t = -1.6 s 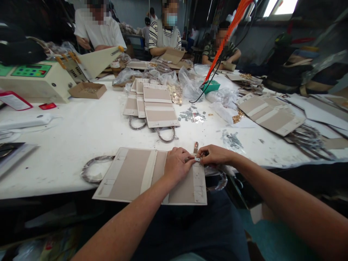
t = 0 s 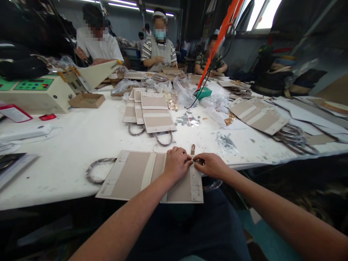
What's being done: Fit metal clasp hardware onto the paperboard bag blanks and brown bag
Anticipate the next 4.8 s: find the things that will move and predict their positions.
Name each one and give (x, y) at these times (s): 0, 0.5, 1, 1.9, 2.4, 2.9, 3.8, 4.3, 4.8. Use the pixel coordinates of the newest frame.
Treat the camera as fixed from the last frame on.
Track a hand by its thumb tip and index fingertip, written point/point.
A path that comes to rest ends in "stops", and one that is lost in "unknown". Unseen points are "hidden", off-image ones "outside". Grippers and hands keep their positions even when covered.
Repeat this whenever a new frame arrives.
small silver backing plate: hidden hidden hidden (195, 124) (198, 171) (194, 175) stops
left hand: (192, 162)/(191, 160) (190, 170)/(191, 160) (188, 172)/(190, 160) (188, 172)/(190, 160) (191, 171)/(192, 160) (191, 174)/(192, 161) (194, 183)/(193, 161) (194, 183)/(193, 161) (195, 180)/(193, 160)
right hand: (197, 164)/(193, 161) (197, 170)/(194, 160) (196, 130)/(196, 128) (195, 126)/(196, 125) (199, 169)/(199, 167) (194, 175)/(194, 173) stops

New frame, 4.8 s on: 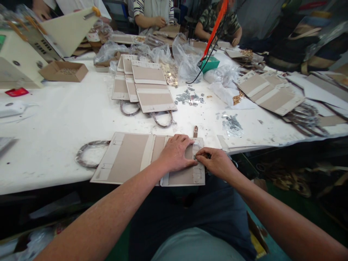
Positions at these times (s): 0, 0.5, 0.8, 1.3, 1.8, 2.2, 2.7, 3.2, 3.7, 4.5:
wooden-handled pressing tool: hidden (217, 139) (207, 135) (197, 137) (190, 138) (184, 140) (200, 133) hidden hidden hidden
left hand: (197, 164)/(195, 144) (196, 163)/(194, 143) (196, 163)/(194, 143) (195, 163)/(193, 143) (195, 163)/(193, 138) (195, 164)/(191, 144) (196, 164)/(192, 142) (196, 164)/(193, 142) (196, 189)/(199, 162) (191, 183)/(199, 162)
right hand: (198, 157)/(196, 159) (233, 116)/(231, 133) (217, 116)/(217, 133) (203, 113)/(207, 134) (176, 127)/(190, 143) (198, 118)/(203, 139) (206, 117)/(209, 137) (200, 157)/(197, 158) (199, 158)/(198, 160) (199, 155)/(198, 156)

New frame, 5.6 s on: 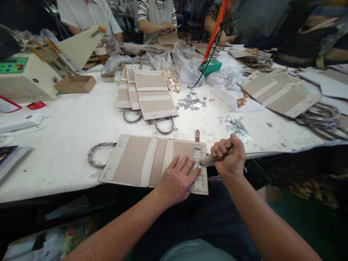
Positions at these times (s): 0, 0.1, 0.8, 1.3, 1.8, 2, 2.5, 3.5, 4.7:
brown bag blank with beige paperboard lining and handles: (156, 163) (156, 163) (156, 163) (156, 163) (148, 164) (165, 175) (167, 230) (191, 219) hidden
wooden-handled pressing tool: (213, 157) (212, 157) (192, 157) (195, 166) (260, 239) hidden hidden hidden hidden
left hand: (187, 186)/(200, 168) (188, 186)/(200, 169) (189, 186)/(199, 170) (188, 189)/(198, 171) (181, 183)/(192, 169) (151, 213)/(159, 177) unknown
right hand: (235, 133)/(232, 149) (232, 135)/(229, 150) (183, 138)/(194, 156) (197, 144)/(204, 162) (265, 205)/(264, 228) (251, 206)/(242, 190) unknown

